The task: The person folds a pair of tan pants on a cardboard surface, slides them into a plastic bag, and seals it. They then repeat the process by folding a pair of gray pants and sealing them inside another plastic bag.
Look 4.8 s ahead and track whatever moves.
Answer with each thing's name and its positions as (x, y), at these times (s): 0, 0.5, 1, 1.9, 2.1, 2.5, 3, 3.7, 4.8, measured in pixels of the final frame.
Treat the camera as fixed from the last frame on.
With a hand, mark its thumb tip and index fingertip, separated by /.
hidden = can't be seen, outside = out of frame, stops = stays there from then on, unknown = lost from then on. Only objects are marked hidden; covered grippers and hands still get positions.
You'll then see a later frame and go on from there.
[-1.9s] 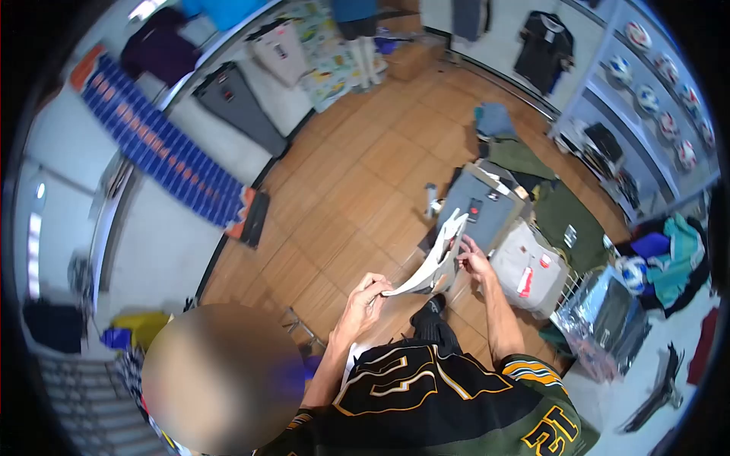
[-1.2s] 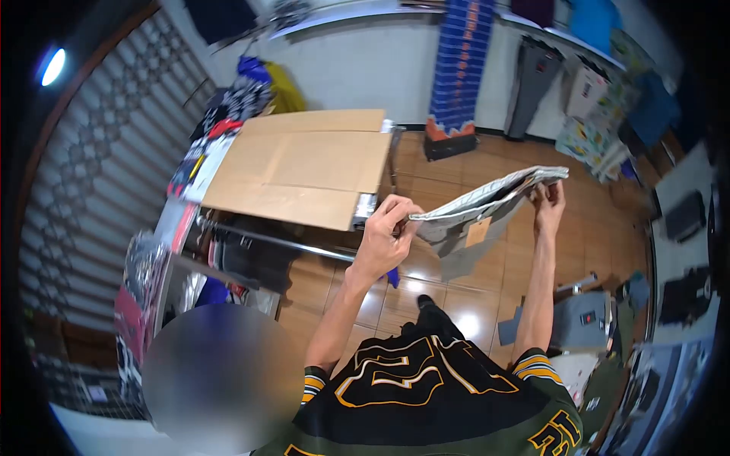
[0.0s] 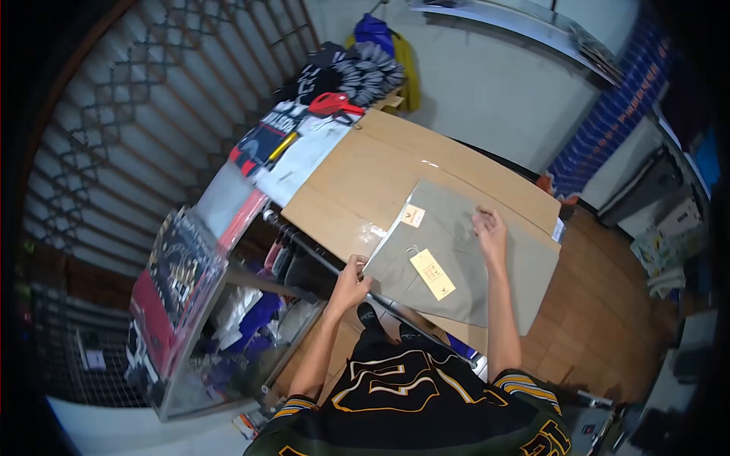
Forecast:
tan pants: (468, 256) (462, 256) (432, 229) (404, 210) (403, 211) (400, 199) (400, 198) (405, 194) (435, 214)
left hand: (369, 277)/(366, 260) (415, 222)/(407, 208) (380, 178)/(379, 172) (303, 149)/(298, 143) (304, 149)/(299, 144) (311, 156)/(302, 144) (329, 177)/(323, 161) (387, 212)/(388, 187) (526, 268)/(537, 245)
right hand: (476, 217)/(480, 209) (500, 292)/(506, 289) (490, 302)/(503, 303) (436, 238)/(468, 244) (435, 238)/(469, 244) (492, 281)/(516, 302) (532, 300)/(543, 317) (484, 250)/(512, 251) (553, 258)/(564, 255)

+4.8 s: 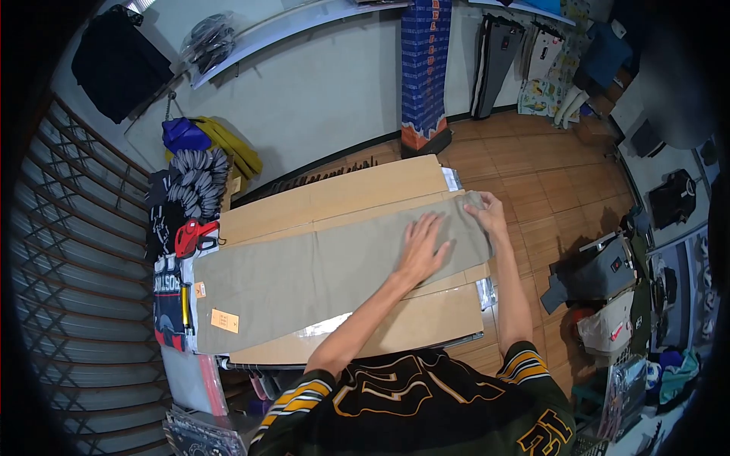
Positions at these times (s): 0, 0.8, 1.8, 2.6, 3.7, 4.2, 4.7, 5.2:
tan pants: (336, 268) (349, 266) (344, 270) (330, 274) (260, 289) (258, 324) (267, 283) (255, 291)
cardboard folding board: (348, 260) (348, 260) (348, 260) (348, 260) (329, 261) (315, 262) (340, 257) (344, 265)
left hand: (448, 244)/(440, 217) (445, 249)/(427, 218) (440, 247)/(428, 217) (335, 283)/(316, 258) (189, 338)/(186, 334) (193, 316)/(183, 312) (201, 294)/(194, 295) (199, 296)/(192, 295)
right hand: (465, 206)/(472, 193) (462, 192)/(479, 173) (473, 221)/(477, 220) (496, 261)/(504, 259) (311, 308)/(308, 290) (279, 321)/(272, 299) (329, 314)/(330, 328) (308, 278)/(316, 276)

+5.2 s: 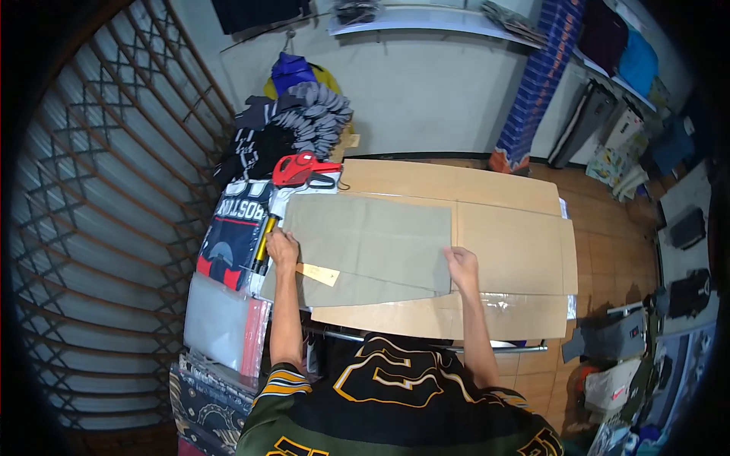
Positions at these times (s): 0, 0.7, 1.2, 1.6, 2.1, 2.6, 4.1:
tan pants: (365, 249) (431, 257) (429, 258) (436, 257) (444, 258) (443, 258) (385, 300)
left hand: (289, 234)/(280, 231) (356, 238)/(345, 241) (353, 238)/(344, 244) (367, 237)/(357, 241) (376, 236)/(363, 238) (377, 237)/(365, 238) (359, 243)/(350, 236)
right hand: (447, 250)/(449, 251) (515, 252)/(518, 257) (510, 248)/(513, 252) (518, 248)/(535, 236) (501, 253)/(516, 237) (520, 252)/(538, 237) (430, 282)/(447, 255)

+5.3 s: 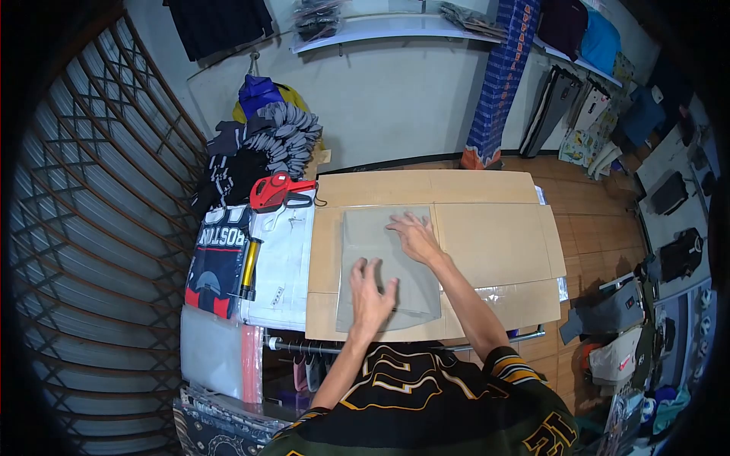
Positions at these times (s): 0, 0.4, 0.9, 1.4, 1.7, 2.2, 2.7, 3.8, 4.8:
tan pants: (389, 266) (385, 265) (385, 244) stops
left hand: (393, 281)/(372, 260) (401, 262)/(367, 242) (423, 244)/(398, 211) unknown
right hand: (403, 235)/(392, 226) (413, 239)/(408, 226) (461, 267)/(455, 259) (491, 267)/(481, 265) (462, 253)/(451, 252) (417, 229)/(418, 223) (393, 231)/(405, 203) (392, 231)/(405, 203) unknown

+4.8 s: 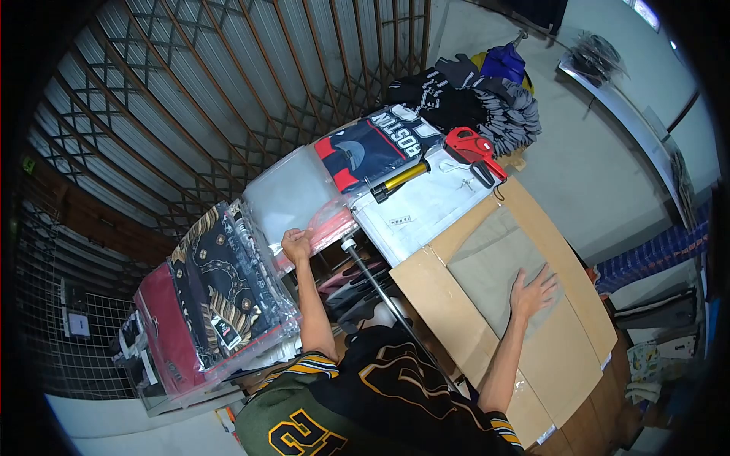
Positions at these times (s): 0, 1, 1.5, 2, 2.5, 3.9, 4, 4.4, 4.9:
clear plastic bag: (294, 205) (296, 203) (330, 201) (527, 297) (575, 366) (599, 414) (596, 413) stops
left hand: (308, 230)/(300, 230) (295, 231)/(291, 229) (364, 224)/(363, 213) (514, 330)/(524, 319) (553, 398)/(567, 391) (608, 380)/(610, 371) (608, 379)/(611, 369) (608, 376)/(609, 368) (607, 371)/(607, 367)

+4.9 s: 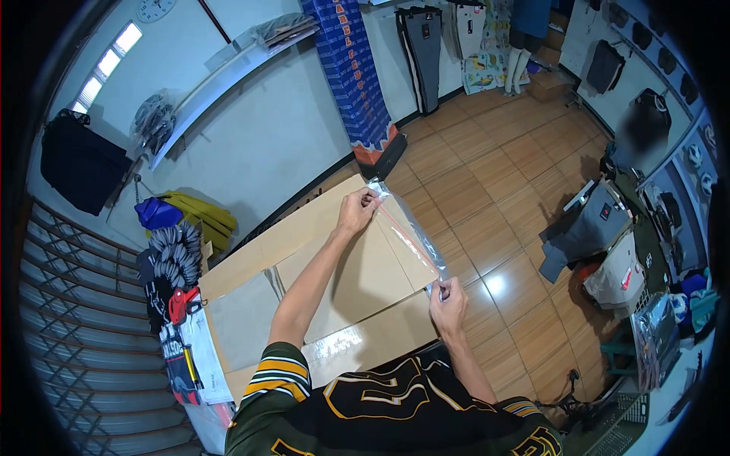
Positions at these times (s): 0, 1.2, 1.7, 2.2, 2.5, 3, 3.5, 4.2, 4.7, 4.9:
tan pants: (243, 318) (243, 318) (255, 324) (260, 317) (276, 306) (278, 300) (280, 299) (292, 293) (331, 280) (344, 275)
clear plastic bag: (411, 236) (364, 274) (350, 284) (345, 284) (339, 284) (345, 280) (347, 279) (348, 281) (343, 286) (348, 281)
left hand: (379, 200)/(376, 199) (292, 255)/(295, 248) (264, 291)/(259, 272) (277, 312)/(270, 288) (298, 297)/(296, 277) (304, 316)/(297, 291) (309, 341)/(303, 316) (262, 327)/(246, 313) (293, 339)/(287, 315) (304, 335)/(288, 306)
right hand: (437, 284)/(443, 288) (326, 344)/(331, 343) (322, 331)/(325, 324) (302, 294)/(311, 295) (299, 294)/(309, 297) (326, 334)/(327, 327) (326, 336)/(330, 327) (318, 337)/(325, 337) (317, 338)/(323, 336) (334, 332)/(340, 329)

